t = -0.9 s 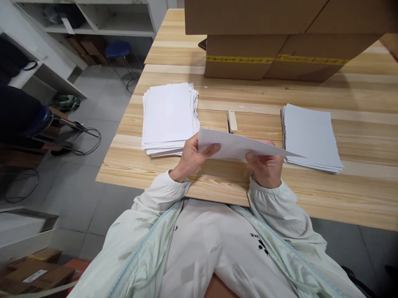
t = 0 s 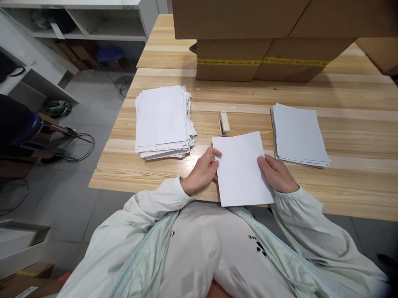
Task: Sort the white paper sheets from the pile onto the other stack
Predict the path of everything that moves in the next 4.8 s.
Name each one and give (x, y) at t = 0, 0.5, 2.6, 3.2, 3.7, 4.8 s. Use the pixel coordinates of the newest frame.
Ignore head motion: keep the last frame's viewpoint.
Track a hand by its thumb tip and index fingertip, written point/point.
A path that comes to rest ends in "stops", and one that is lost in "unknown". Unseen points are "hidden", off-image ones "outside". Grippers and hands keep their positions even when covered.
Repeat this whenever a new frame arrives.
blank white paper sheets: (242, 169) (244, 164) (305, 133) (294, 135) stops
blank white paper sheets: (161, 116) (161, 116) (161, 116) (161, 116) (159, 117) (154, 110)
left hand: (220, 166)/(221, 157) (223, 162)/(229, 158) (169, 142)/(171, 135) (171, 143)/(170, 133) (165, 136)/(167, 136) (167, 115)/(162, 123)
right hand: (255, 158)/(264, 170) (256, 152)/(265, 163) (331, 143)/(333, 149) (193, 142)/(192, 142) (186, 140)/(187, 138) (168, 127)/(161, 120)

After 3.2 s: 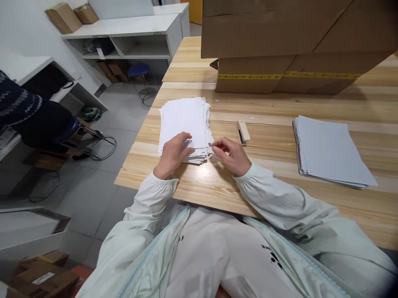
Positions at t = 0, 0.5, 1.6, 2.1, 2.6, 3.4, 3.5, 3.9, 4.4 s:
left hand: (191, 148)/(191, 139) (186, 141)/(188, 142) (190, 123)/(185, 130) (188, 126)/(185, 130) (187, 124)/(185, 130) (187, 125)/(186, 130) (188, 125)/(186, 130) (184, 136)/(181, 124) (184, 127)/(188, 135)
right hand: (213, 148)/(212, 149) (206, 146)/(207, 145) (190, 133)/(184, 126) (188, 133)/(187, 127) (191, 131)/(189, 129) (189, 135)/(188, 131) (190, 134)/(188, 131) (193, 137)/(194, 117) (186, 123)/(195, 132)

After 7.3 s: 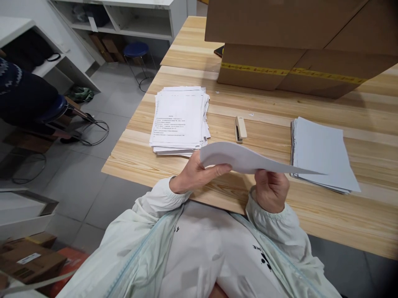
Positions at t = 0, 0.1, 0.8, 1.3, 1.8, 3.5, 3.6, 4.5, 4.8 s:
blank white paper sheets: (246, 160) (252, 161) (261, 173) (262, 168) (257, 177) (333, 150) (332, 150) (319, 152) (319, 152)
left hand: (231, 165)/(233, 156) (233, 161)/(234, 151) (240, 171)/(249, 165) (239, 166)/(246, 158) (240, 165)/(246, 157) (236, 160)/(240, 150) (236, 160)/(240, 151) (187, 143)/(184, 128) (184, 138)/(184, 132)
right hand: (258, 170)/(251, 166) (268, 167)/(260, 169) (271, 166)/(276, 175) (283, 161)/(286, 164) (233, 111)/(228, 110) (364, 173)/(357, 177) unknown

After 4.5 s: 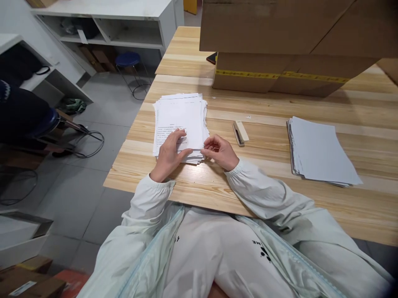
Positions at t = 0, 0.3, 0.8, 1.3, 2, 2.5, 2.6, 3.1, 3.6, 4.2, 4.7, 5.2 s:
white sheets with printed text: (179, 124) (179, 124) (178, 123) (177, 124) (176, 123) (176, 123) (176, 123) (177, 122) (166, 114) (177, 120) (176, 126) (228, 150)
left hand: (190, 150)/(187, 136) (187, 146)/(187, 139) (190, 148)/(187, 143) (192, 135)/(190, 137) (191, 136)/(190, 138) (191, 136)/(190, 138) (191, 135)/(190, 137) (191, 138)/(189, 138) (153, 126)/(145, 126) (178, 134)/(178, 137) (187, 140)/(189, 140) (203, 142)/(208, 140)
right hand: (200, 151)/(205, 145) (201, 148)/(203, 146) (199, 140)/(200, 145) (193, 147)/(196, 143) (198, 138)/(197, 143) (193, 145)/(196, 144) (193, 145)/(196, 144) (196, 143)/(200, 147) (196, 142)/(202, 147) (196, 132)/(198, 129) (192, 125)/(194, 122) (247, 159)/(256, 154)

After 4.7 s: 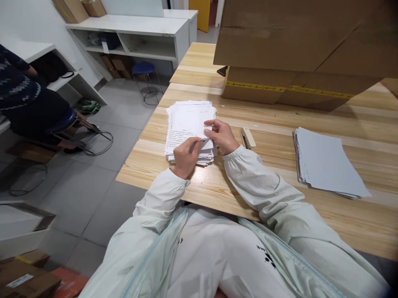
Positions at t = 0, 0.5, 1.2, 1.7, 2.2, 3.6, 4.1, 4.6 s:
white sheets with printed text: (188, 128) (239, 153) (267, 158) (275, 160) (265, 156) (277, 174) (279, 173) (272, 182)
left hand: (200, 141)/(201, 141) (215, 143)/(220, 142) (247, 154)/(240, 150) (251, 152)/(248, 151) (244, 155)/(237, 151) (258, 182)/(264, 174) (257, 179)/(262, 170) (256, 177)/(261, 169)
right hand: (204, 128)/(205, 126) (255, 161)/(265, 158) (273, 164)/(277, 157) (282, 165)/(284, 159) (267, 165)/(272, 159) unknown

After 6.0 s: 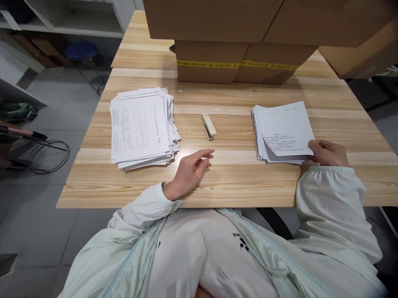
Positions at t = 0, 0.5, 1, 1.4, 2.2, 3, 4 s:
left hand: (209, 160)/(214, 152) (263, 136)/(252, 129) unknown

